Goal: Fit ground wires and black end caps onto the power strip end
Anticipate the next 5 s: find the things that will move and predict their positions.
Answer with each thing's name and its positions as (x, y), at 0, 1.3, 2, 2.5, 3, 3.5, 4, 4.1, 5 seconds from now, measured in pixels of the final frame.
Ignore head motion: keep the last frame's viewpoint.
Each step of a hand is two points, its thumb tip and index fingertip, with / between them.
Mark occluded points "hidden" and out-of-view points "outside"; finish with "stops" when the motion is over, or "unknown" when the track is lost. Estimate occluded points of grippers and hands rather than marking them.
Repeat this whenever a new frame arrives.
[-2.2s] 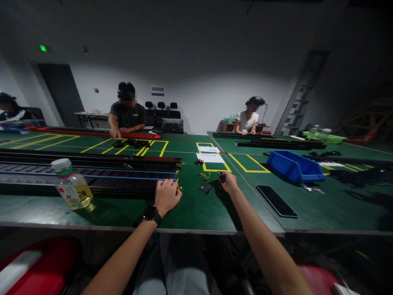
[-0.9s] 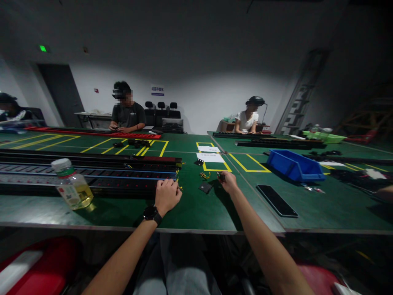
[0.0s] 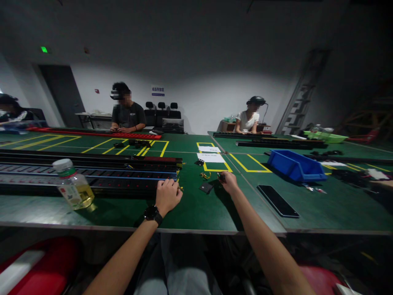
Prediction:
black plastic end cap: (222, 177) (221, 178) (221, 178) (221, 178) (220, 177) (195, 185) (185, 189) stops
right hand: (221, 168)/(220, 169) (218, 173)/(222, 172) (218, 173)/(220, 172) (219, 173)/(220, 172) (218, 170)/(218, 167) (197, 181)/(195, 178) (187, 188)/(187, 187) (186, 188)/(186, 187) (194, 179)/(192, 177)

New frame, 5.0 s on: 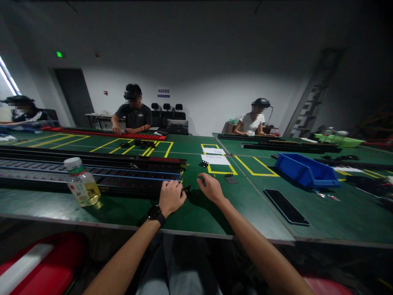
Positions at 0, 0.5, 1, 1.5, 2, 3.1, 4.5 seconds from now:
right hand: (197, 180)/(196, 178) (191, 196)/(187, 195) (218, 173)/(214, 175) (215, 174)/(213, 178) (214, 175)/(213, 179) (209, 177)/(207, 178) (214, 180)/(212, 179)

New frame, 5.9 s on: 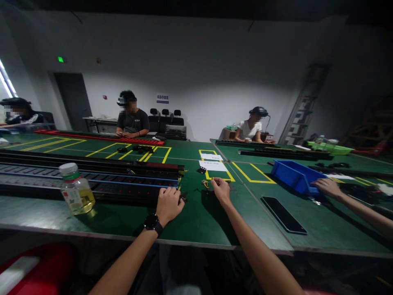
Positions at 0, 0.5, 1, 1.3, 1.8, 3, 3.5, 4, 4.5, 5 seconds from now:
yellow-green ground wire: (206, 184) (206, 183) (198, 189) (198, 192) (186, 176) (185, 176) (184, 176) (181, 177) (181, 182) (182, 183)
left hand: (181, 198)/(179, 199) (182, 198)/(179, 198) (187, 191)/(188, 190) (195, 194)/(195, 198) (184, 178)/(182, 179) (180, 179)/(180, 181) (180, 180)/(180, 180) (180, 180)/(179, 179) (179, 180)/(177, 181) (180, 181)/(179, 183)
right hand: (212, 180)/(211, 180) (210, 177)/(210, 178) (201, 185)/(199, 184) (198, 188)/(196, 188) (198, 186)/(192, 193) (197, 185)/(193, 192) (196, 185)/(193, 193) (191, 191)/(183, 184) (189, 189)/(181, 184) (190, 189)/(184, 182)

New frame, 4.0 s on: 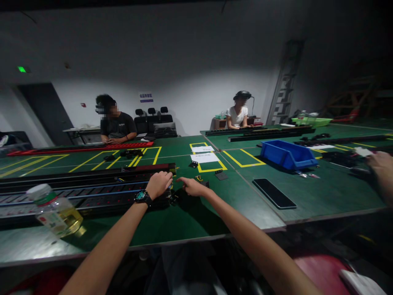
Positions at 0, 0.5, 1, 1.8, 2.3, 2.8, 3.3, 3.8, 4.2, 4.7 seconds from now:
yellow-green ground wire: (173, 177) (173, 182) (175, 183) (175, 183) (176, 185) stops
left hand: (171, 180)/(170, 179) (170, 180)/(169, 182) (171, 181)/(171, 184) (171, 184)/(173, 183) (172, 185)/(174, 184) stops

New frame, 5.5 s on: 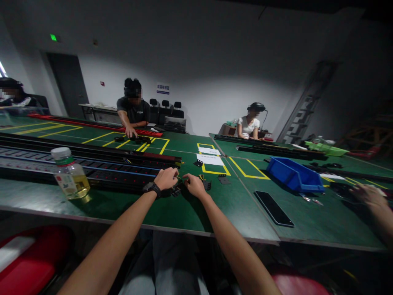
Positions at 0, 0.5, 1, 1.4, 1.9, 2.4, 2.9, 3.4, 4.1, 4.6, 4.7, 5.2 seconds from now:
yellow-green ground wire: (202, 178) (202, 178) (202, 178) (202, 178) (202, 178) (202, 178) (202, 178) (202, 178) (202, 178) (202, 178) (202, 178) (204, 169)
right hand: (187, 182)/(183, 178) (187, 182)/(182, 178) (187, 182)/(182, 178) (187, 182)/(182, 178) (187, 182)/(183, 178) (187, 182)/(183, 178) (187, 182)/(182, 178) (187, 182)/(182, 178) (187, 182)/(182, 178) (187, 182)/(182, 178) (187, 182)/(183, 178) (202, 173)/(201, 170)

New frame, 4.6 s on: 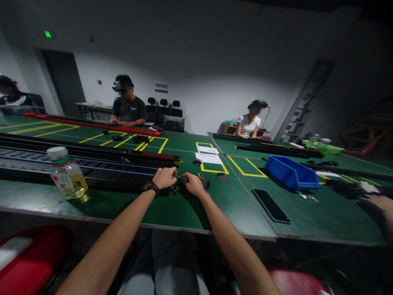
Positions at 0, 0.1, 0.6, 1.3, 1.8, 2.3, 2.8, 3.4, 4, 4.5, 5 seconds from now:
black plastic end cap: (206, 183) (206, 183) (204, 183) (203, 183) (206, 179) (196, 173) (186, 176) (192, 179) (183, 182) (182, 183) hidden
yellow-green ground wire: (200, 175) (200, 175) (202, 168) (201, 176) (202, 175) (201, 167) hidden hidden (202, 174) stops
right hand: (185, 181)/(181, 177) (186, 181)/(181, 177) (200, 171)/(200, 169) (209, 175)/(209, 173) (213, 174)/(214, 171) (203, 170)/(199, 168) (194, 175)/(190, 173) (193, 179)/(191, 179) (184, 183)/(181, 185) (185, 185)/(178, 185) unknown

